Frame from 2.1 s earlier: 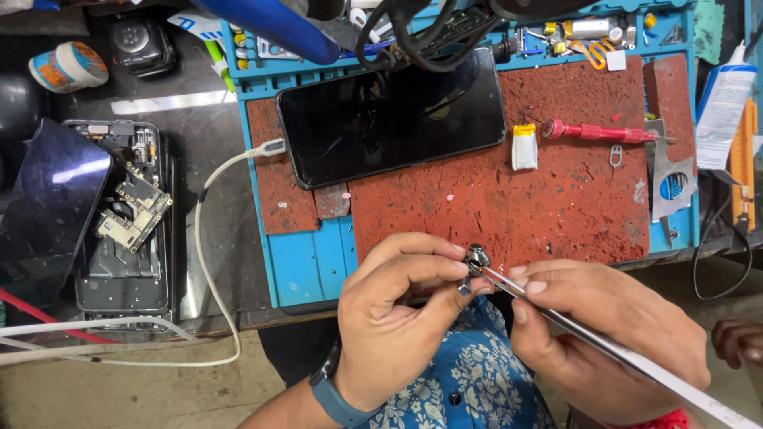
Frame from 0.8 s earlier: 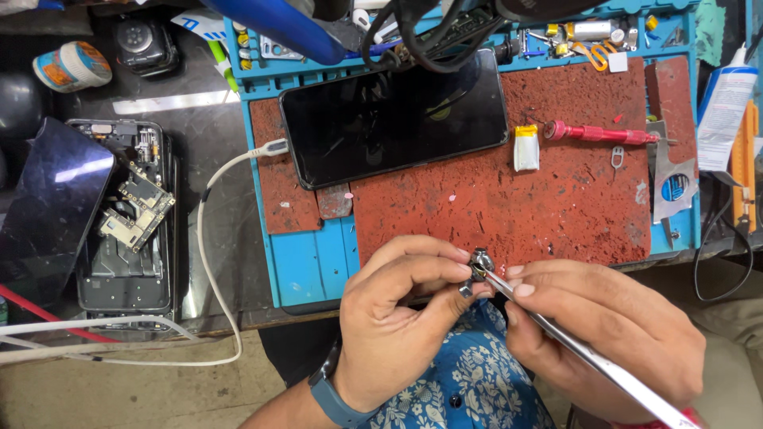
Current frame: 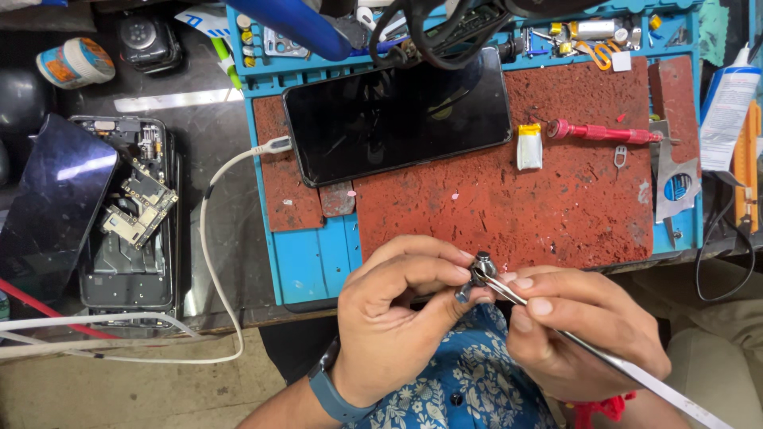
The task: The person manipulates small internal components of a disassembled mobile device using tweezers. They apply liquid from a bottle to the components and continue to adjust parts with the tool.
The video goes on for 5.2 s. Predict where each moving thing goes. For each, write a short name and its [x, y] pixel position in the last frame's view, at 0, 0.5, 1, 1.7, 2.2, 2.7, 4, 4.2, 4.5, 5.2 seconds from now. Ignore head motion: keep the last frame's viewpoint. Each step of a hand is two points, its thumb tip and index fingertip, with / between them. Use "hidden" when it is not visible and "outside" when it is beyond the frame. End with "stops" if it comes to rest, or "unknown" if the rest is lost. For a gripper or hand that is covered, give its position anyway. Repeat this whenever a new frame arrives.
long metal tweezers: [608, 355] [615, 329] [602, 353] [589, 358] [586, 362] [577, 365] stops
left hand: [471, 290]/[464, 273] [473, 294]/[465, 278] [478, 290]/[467, 271] [477, 297]/[466, 274] [477, 299]/[466, 275] [475, 297]/[466, 274] [485, 305]/[468, 278] stops
right hand: [514, 299]/[542, 294] [530, 299]/[550, 296] [517, 289]/[551, 287] [512, 309]/[543, 306] [513, 311]/[541, 312] [533, 327]/[531, 293] [515, 311]/[548, 313] [516, 315]/[548, 316] [518, 316]/[549, 316] [521, 324]/[554, 318]

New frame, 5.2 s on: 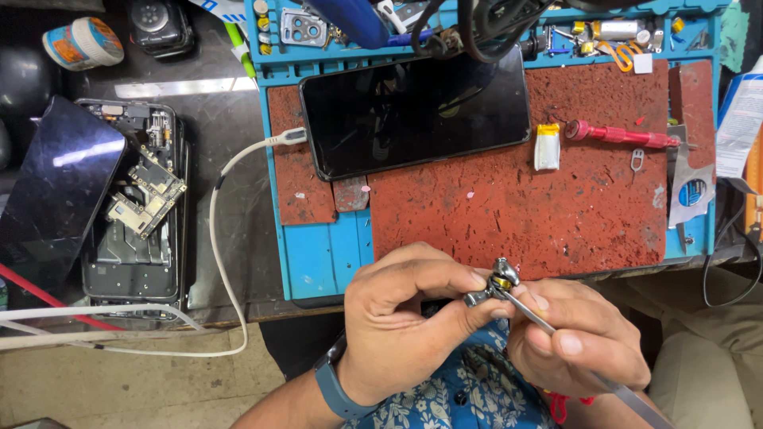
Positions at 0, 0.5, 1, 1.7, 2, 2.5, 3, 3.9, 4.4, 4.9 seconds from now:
small opened black earbud: [497, 282] [495, 276] [500, 278] [500, 279] [502, 277] [508, 276] [512, 277] [515, 281] [501, 263] [501, 256]
long metal tweezers: [587, 367] [605, 363] [605, 363] [605, 358] [632, 347] [651, 292] [649, 269] [588, 288] [653, 237] [662, 261]
left hand: [497, 309]/[481, 282] [491, 302]/[480, 276] [499, 298]/[484, 279] [500, 304]/[487, 281] [498, 296]/[485, 282] [504, 306]/[501, 285] [499, 303]/[500, 282] [500, 305]/[496, 280] [490, 286]/[487, 223] [491, 277]/[496, 225]
right hand: [532, 329]/[568, 324] [548, 322]/[582, 315] [539, 315]/[569, 310] [549, 320]/[577, 309] [552, 309]/[581, 295] [592, 293]/[598, 278] [587, 274]/[567, 251] [533, 284]/[522, 257] [631, 254]/[566, 250] [590, 275]/[624, 242]

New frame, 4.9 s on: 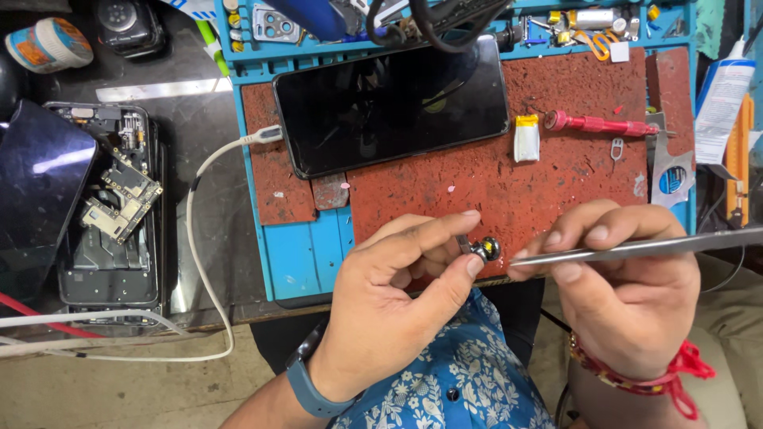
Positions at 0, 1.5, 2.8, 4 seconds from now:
small opened black earbud: [482, 249] [476, 241] [453, 191] [453, 191]
long metal tweezers: [638, 249] [634, 253] [695, 198] [684, 197]
left hand: [472, 270]/[476, 219] [478, 266]/[478, 212] [432, 159]/[437, 11] [432, 146]/[433, 13]
right hand: [570, 265]/[601, 231] [515, 250]/[532, 227] [612, 222]/[614, 204] [599, 218]/[609, 200]

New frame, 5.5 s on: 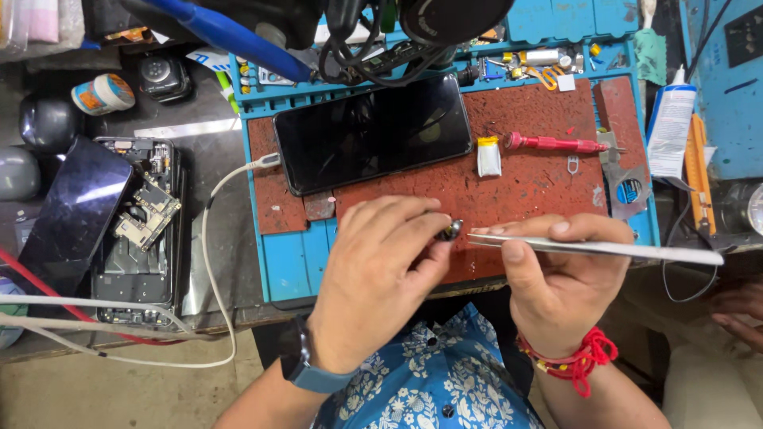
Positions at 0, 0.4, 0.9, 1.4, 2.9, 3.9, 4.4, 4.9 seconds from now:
small opened black earbud: [451, 230] [450, 226] [450, 235] [452, 236] [463, 252] [459, 242] [460, 237] [461, 236]
long metal tweezers: [594, 248] [578, 256] [570, 272] [568, 279] [543, 308] [558, 310] stops
left hand: [445, 247]/[442, 219] [447, 238]/[440, 204] [446, 239]/[432, 206] [444, 248]/[430, 199] [456, 261]/[441, 235] [454, 255]/[442, 225] [459, 254]/[446, 224] [457, 249]/[443, 222]
right hand: [515, 245]/[565, 234] [496, 236]/[551, 224] [489, 247]/[542, 237] [486, 248]/[535, 238] [488, 276]/[547, 277] [497, 275]/[552, 275] [496, 267]/[552, 273] [494, 259]/[547, 269]

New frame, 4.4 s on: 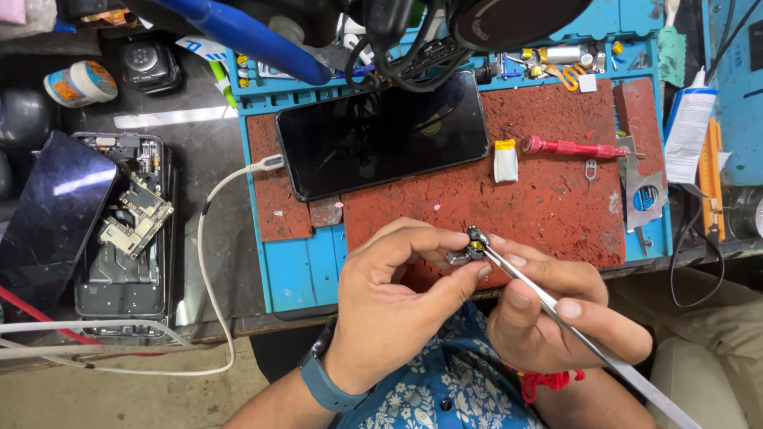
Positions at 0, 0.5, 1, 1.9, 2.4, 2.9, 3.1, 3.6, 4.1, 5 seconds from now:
small opened black earbud: [471, 247] [471, 246] [469, 248] [477, 255] [481, 256] [484, 252] [485, 250] [482, 250] [482, 259] [479, 253]
long metal tweezers: [590, 342] [589, 342] [620, 330] [616, 346] [623, 318] [633, 298] [633, 303] [623, 331] [586, 352] [592, 353]
left hand: [479, 272]/[465, 240] [477, 267]/[463, 238] [472, 267]/[464, 242] [474, 277]/[470, 249] [481, 279]/[477, 249] [484, 277]/[482, 243] [482, 274]/[481, 240] [477, 273]/[478, 243] [477, 284]/[477, 255] [474, 276]/[475, 245]
right hand: [521, 290]/[580, 297] [518, 280]/[575, 293] [522, 275]/[578, 268] [517, 280]/[563, 279] [532, 278]/[580, 263] [538, 269]/[588, 247] [531, 269]/[588, 246] [523, 285]/[568, 275] [522, 298]/[583, 308] [506, 292]/[552, 292]

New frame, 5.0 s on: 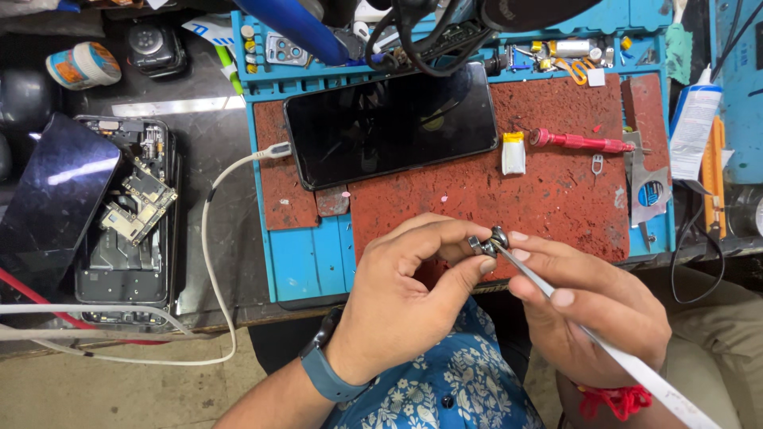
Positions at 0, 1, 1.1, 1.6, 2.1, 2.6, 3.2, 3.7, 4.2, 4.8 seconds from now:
long metal tweezers: [606, 343] [563, 343] [562, 342] [562, 340] [553, 340] [545, 342] [556, 342] [594, 340] [612, 334] [570, 333]
right hand: [517, 283]/[565, 282] [503, 293]/[558, 309] [499, 298]/[546, 307] [499, 293]/[550, 302] [493, 307]/[536, 311] [491, 307]/[535, 312] [495, 295]/[559, 314] [537, 306]/[608, 304] [529, 288]/[599, 287] [501, 298]/[566, 299]

